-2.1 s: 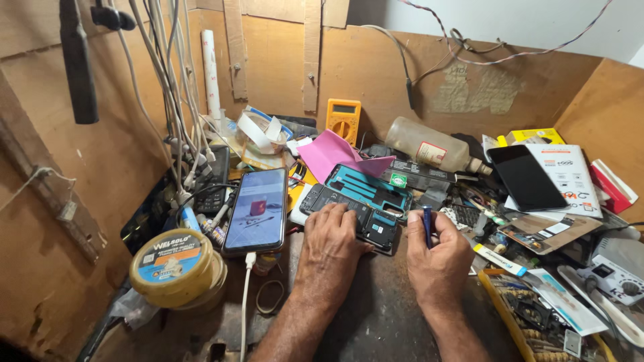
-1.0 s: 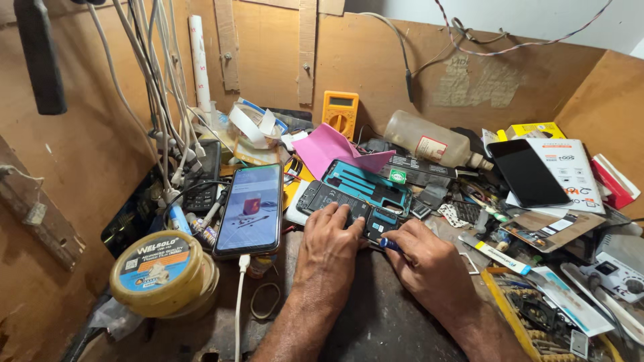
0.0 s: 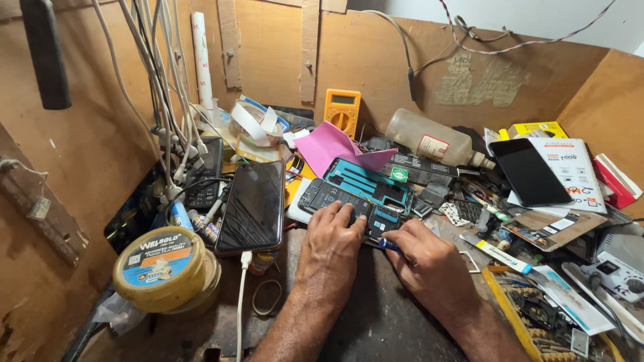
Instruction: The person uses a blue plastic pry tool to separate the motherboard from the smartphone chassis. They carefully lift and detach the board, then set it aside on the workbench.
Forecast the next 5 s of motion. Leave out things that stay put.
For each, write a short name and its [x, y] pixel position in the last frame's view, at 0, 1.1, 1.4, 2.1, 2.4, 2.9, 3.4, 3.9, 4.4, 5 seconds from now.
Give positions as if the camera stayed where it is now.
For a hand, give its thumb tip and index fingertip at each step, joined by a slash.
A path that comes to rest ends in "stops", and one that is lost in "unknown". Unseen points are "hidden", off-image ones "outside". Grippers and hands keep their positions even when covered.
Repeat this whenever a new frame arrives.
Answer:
blue precision screwdriver: [388, 244] [392, 245] [417, 227] [406, 228] stops
left hand: [350, 237]/[361, 214] [351, 239]/[359, 217] [350, 232]/[354, 218] [347, 230]/[348, 229] [350, 231]/[349, 229] [351, 233]/[352, 229] [350, 230]/[353, 233] [351, 227]/[357, 231] [367, 228]/[354, 228] [366, 238]/[355, 226]
right hand: [387, 251]/[388, 236] [389, 250]/[391, 236] [396, 226]/[409, 214] [368, 250]/[396, 200] [370, 251]/[393, 201] [369, 252]/[396, 200] [369, 250]/[403, 196] stops

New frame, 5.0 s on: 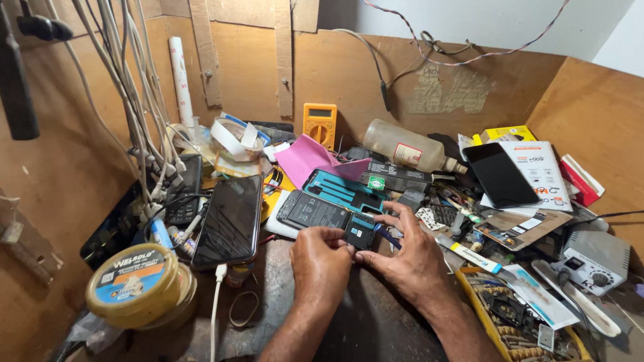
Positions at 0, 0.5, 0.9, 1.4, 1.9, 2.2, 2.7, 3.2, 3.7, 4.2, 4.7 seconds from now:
blue precision screwdriver: [388, 237] [415, 221] [433, 219] [420, 223] [420, 223] [418, 218] [401, 204] [397, 206] [397, 202] stops
left hand: [350, 246]/[339, 235] [377, 253]/[342, 233] [374, 253]/[340, 230] stops
right hand: [356, 258]/[387, 200] [403, 217]/[404, 201] [427, 206]/[431, 202] [416, 211]/[422, 214] [416, 213]/[421, 209] [415, 212]/[425, 196] [396, 198]/[417, 175] [392, 201]/[414, 174] [386, 206]/[410, 166] [387, 206]/[410, 170] [381, 207]/[404, 165]

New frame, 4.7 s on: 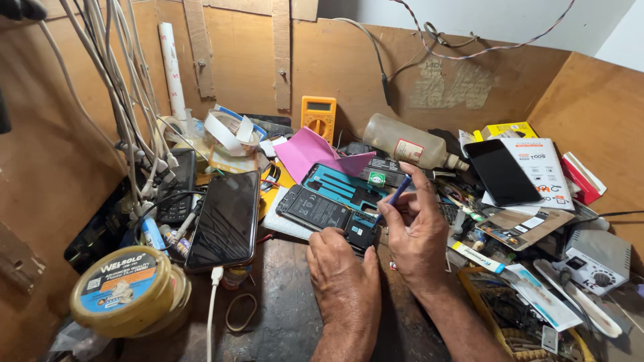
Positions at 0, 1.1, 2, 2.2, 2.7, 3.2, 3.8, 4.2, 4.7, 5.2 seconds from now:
right hand: [380, 204]/[405, 162] [385, 203]/[411, 162] [397, 203]/[422, 169] [391, 207]/[419, 169] [381, 208]/[410, 166] [385, 210]/[409, 166] [382, 210]/[412, 164] [382, 200]/[413, 159] [390, 198]/[415, 161] [396, 201]/[416, 163]

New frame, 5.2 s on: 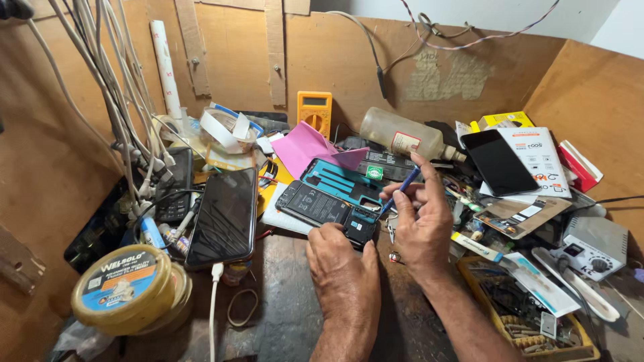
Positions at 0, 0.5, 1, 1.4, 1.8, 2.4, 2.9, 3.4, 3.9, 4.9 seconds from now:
blue precision screwdriver: [401, 189] [399, 191] [403, 192] [404, 191] [403, 191] [403, 192] [402, 189] [412, 192] [421, 194] [404, 190]
right hand: [394, 193]/[413, 155] [385, 192]/[408, 158] [395, 190]/[414, 156] [396, 190]/[416, 157] [399, 193]/[418, 154] [394, 192]/[414, 156] [393, 195]/[420, 153] [403, 197]/[431, 161] [412, 196]/[444, 163] [397, 189]/[421, 157]

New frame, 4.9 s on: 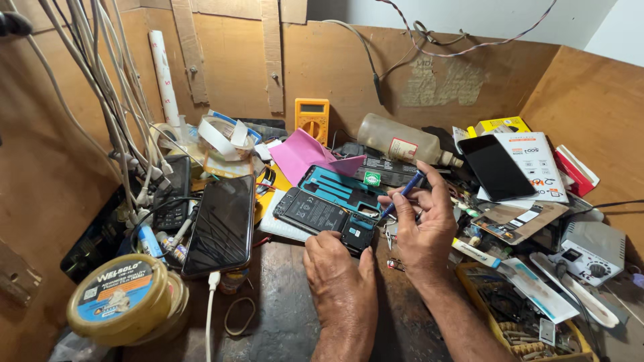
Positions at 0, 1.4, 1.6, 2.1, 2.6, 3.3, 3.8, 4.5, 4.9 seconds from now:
right hand: [395, 194]/[418, 162] [390, 200]/[413, 159] [394, 202]/[419, 162] [404, 198]/[430, 165] [395, 195]/[420, 163] [403, 196]/[431, 163] [399, 196]/[425, 162] [396, 195]/[421, 162] [396, 195]/[420, 164]

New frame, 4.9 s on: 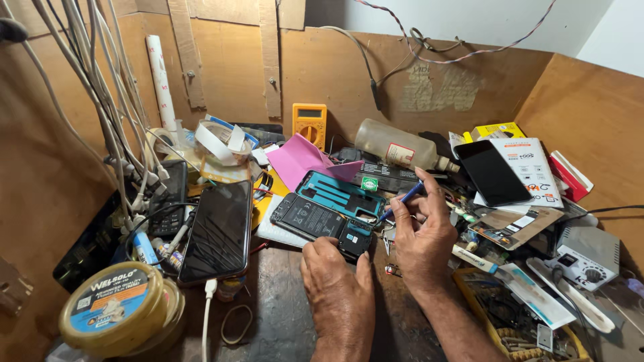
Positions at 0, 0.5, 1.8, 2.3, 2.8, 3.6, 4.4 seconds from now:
blue precision screwdriver: [404, 200] [399, 198] [405, 196] [394, 193] [391, 192] [414, 194] [405, 209]
right hand: [393, 200]/[417, 169] [382, 203]/[408, 168] [391, 203]/[425, 165] [382, 200]/[412, 160] [378, 199]/[408, 161] [406, 205]/[426, 175] [395, 207]/[399, 203]

